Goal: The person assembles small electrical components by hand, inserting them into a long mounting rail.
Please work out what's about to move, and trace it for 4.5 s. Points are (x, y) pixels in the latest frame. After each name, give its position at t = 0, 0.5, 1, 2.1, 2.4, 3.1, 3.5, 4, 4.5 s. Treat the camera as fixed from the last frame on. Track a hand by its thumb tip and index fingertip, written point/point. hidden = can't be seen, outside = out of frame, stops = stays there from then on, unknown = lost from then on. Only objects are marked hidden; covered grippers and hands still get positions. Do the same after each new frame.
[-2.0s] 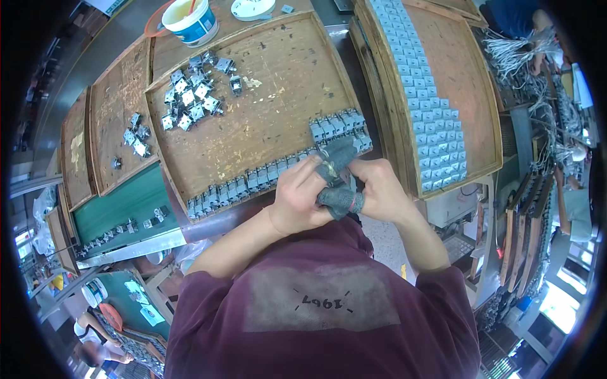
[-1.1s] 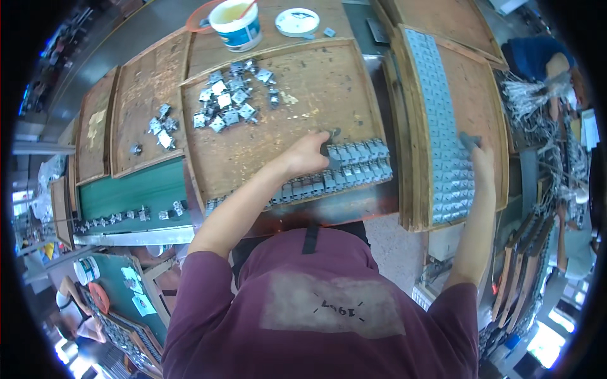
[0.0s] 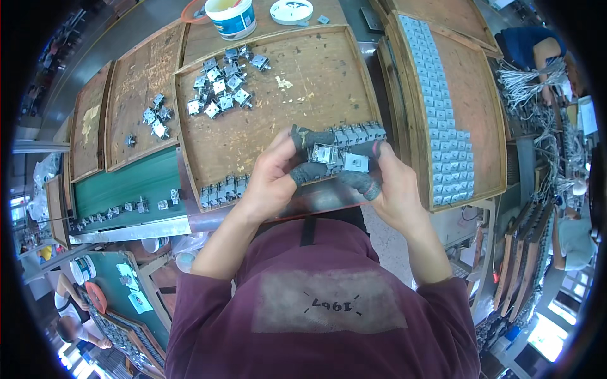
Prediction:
small metal switch body: (324, 154) (340, 168) (349, 172) (319, 140) stops
square metal cover: (357, 163) (355, 171) (354, 179) hidden hidden hidden hidden hidden hidden
small metal switch body: hidden hidden hidden hidden (166, 204) (163, 190) (275, 183) (314, 184) (326, 190)
square metal cover: hidden hidden hidden (480, 131) (477, 136) (383, 152) (309, 186) (326, 186) (334, 196)
left hand: (320, 169)/(326, 140) (328, 185)/(342, 155) (349, 192)/(348, 145) (315, 151)/(315, 137) (214, 165)/(210, 155) (166, 193)/(160, 178) (268, 203)/(262, 167) (311, 204)/(314, 170) (332, 212)/(327, 160)
right hand: (349, 175)/(364, 152) (358, 182)/(361, 165) (339, 187)/(355, 169) (480, 125)/(481, 124) (480, 133)/(479, 119) (385, 147)/(382, 134) (316, 188)/(316, 160) (336, 192)/(335, 176) (318, 215)/(328, 188)

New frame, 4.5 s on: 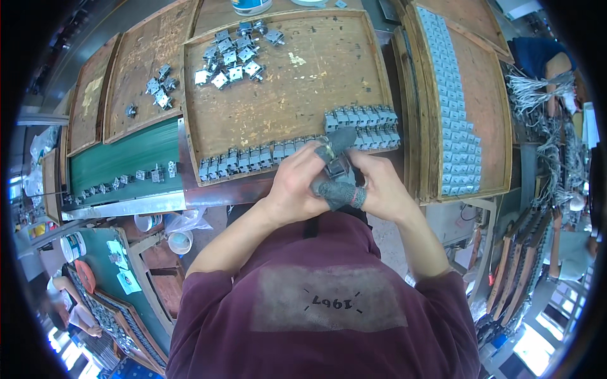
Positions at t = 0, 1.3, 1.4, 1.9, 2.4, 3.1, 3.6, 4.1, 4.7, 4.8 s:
small metal switch body: (336, 168) (321, 122) stops
small metal switch body: hidden (160, 176) (160, 176) (165, 167) (287, 145) (324, 146) (347, 169) (278, 114) (291, 114) (295, 116)
square metal cover: hidden (495, 129) (493, 133) (395, 127) (341, 156) (335, 149) (353, 175) hidden hidden hidden
square metal cover: hidden hidden hidden hidden hidden hidden hidden (483, 145) (501, 144) (502, 144)
left hand: (341, 190)/(343, 133) (280, 133)/(281, 110) (221, 137)/(219, 123) (176, 165)/(164, 158) (296, 164)/(292, 127) (320, 171)/(320, 127) (349, 192)/(356, 145) (276, 123)/(281, 105) (284, 119)/(295, 105) (289, 122)/(300, 107)
right hand: (328, 192)/(339, 165) (495, 126)/(497, 121) (495, 127)/(494, 121) (395, 123)/(394, 109) (336, 164)/(351, 142) (341, 157)/(346, 142) (336, 190)/(353, 172) (484, 140)/(486, 140) (505, 142)/(505, 135) (505, 142)/(506, 134)

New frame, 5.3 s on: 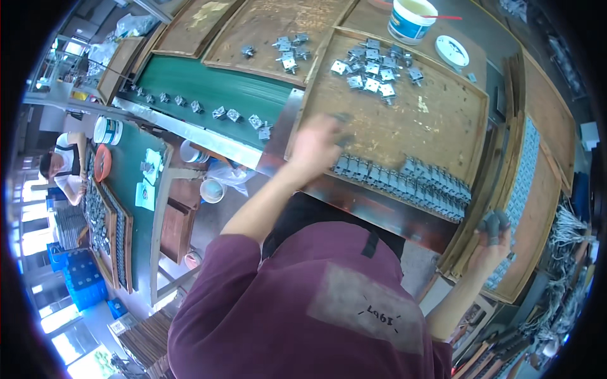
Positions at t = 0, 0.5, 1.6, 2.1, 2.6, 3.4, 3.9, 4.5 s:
small metal switch body: (265, 133) (275, 109) (405, 187) (423, 222) (389, 150) (398, 160) stops
square metal cover: (491, 226) (440, 191) (406, 194) (418, 228) hidden hidden hidden hidden
small metal switch body: hidden hidden hidden hidden hidden (257, 127) (269, 112) (405, 202)
square metal cover: hidden hidden hidden hidden (507, 257) (506, 223) (441, 209) (415, 208)
left hand: (337, 143)/(338, 131) (282, 113)/(282, 97) (393, 198)/(412, 160) (402, 236)/(422, 211) (371, 152)/(386, 146) (258, 148)/(262, 133) (275, 126)/(274, 114) (387, 207)/(409, 190)
right hand: (493, 219)/(498, 209) (436, 197)/(445, 178) (401, 206)/(415, 194) (402, 233)/(412, 219) (507, 255)/(509, 255) (501, 219)/(515, 215) (431, 212)/(447, 200) (411, 215)/(424, 199)

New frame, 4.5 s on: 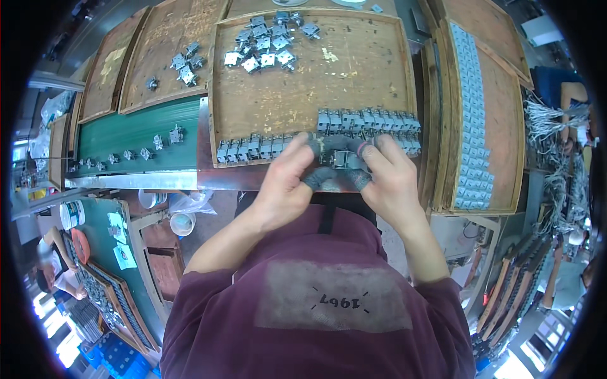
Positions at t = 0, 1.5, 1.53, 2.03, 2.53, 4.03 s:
small metal switch body: (339, 159) (357, 155) (356, 155) (370, 167) (303, 120) (310, 119)
square metal cover: (353, 161) (369, 162) (367, 161) (376, 177) hidden hidden
left hand: (322, 172)/(336, 145) (331, 174)/(359, 143) (333, 175)/(360, 143) (370, 194)/(383, 150) (302, 133)/(312, 102) (168, 126)/(178, 117)
right hand: (352, 170)/(358, 147) (374, 176)/(373, 157) (373, 176)/(372, 157) (359, 187)/(367, 168) (477, 152)/(476, 149) (427, 135)/(427, 122)

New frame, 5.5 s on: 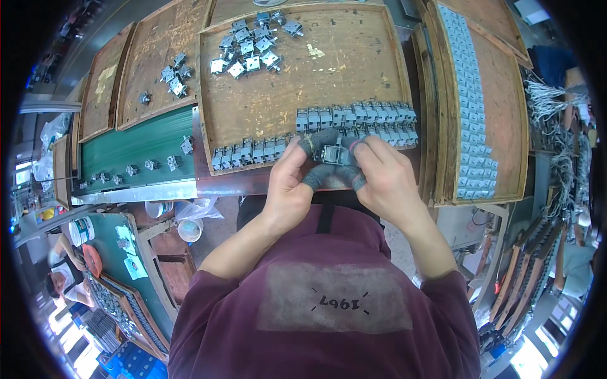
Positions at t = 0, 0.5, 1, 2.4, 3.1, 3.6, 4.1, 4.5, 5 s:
small metal switch body: (331, 153) (340, 166) (266, 112) (290, 121) stops
square metal cover: (344, 156) (350, 171) hidden hidden hidden hidden hidden hidden hidden
small metal switch body: hidden hidden hidden (240, 146) (340, 151) (353, 181) (255, 115) (277, 122) (278, 123)
square metal cover: hidden hidden hidden (354, 143) (352, 154) (362, 187) hidden hidden hidden
square metal cover: hidden hidden hidden hidden hidden hidden hidden (495, 158) (465, 132)
left hand: (326, 175)/(333, 137) (346, 186)/(346, 136) (267, 122)/(270, 94) (252, 158)/(246, 125) (339, 179)/(341, 134) (351, 195)/(358, 154) (252, 122)/(259, 102) (268, 132)/(281, 112) (177, 163)/(169, 154)
right hand: (352, 167)/(354, 148) (332, 186)/(349, 166) (483, 142)/(485, 139) (352, 153)/(354, 124) (354, 162)/(360, 143) (340, 198)/(354, 172) (495, 157)/(499, 157) (499, 153)/(499, 154) (466, 128)/(466, 114)

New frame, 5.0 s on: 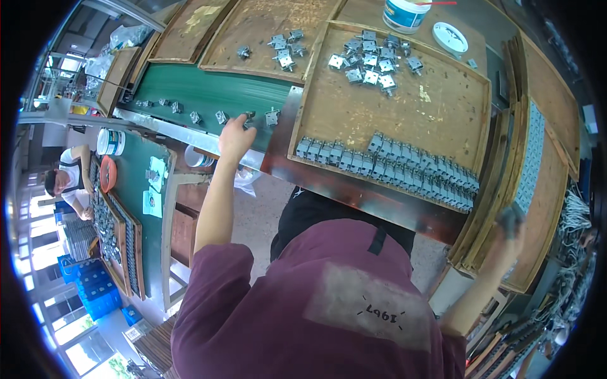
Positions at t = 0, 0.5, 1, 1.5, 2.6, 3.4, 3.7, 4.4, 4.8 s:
small metal switch body: (247, 121) (325, 135) (416, 192) (425, 196) (356, 127) (366, 141) stops
square metal cover: (509, 219) (413, 191) (424, 197) (428, 203) hidden hidden hidden hidden hidden
small metal switch body: hidden hidden hidden hidden hidden (274, 113) (276, 111) (368, 140) (416, 189)
square metal cover: hidden hidden hidden hidden hidden (525, 256) (524, 232) (437, 191) (429, 197)
left hand: (251, 127)/(246, 115) (319, 142)/(323, 122) (403, 205)/(422, 179) (407, 216)/(425, 173) (342, 135)/(358, 113) (275, 128)/(279, 110) (266, 132)/(275, 114) (369, 154)/(373, 125) (400, 198)/(423, 175)
right hand: (512, 216)/(516, 204) (408, 199)/(418, 180) (423, 205)/(435, 195) (424, 210)/(437, 196) (518, 244)/(520, 243) (526, 253)/(527, 248) (527, 232)/(531, 220) (430, 199)/(442, 183) (426, 208)/(438, 193)

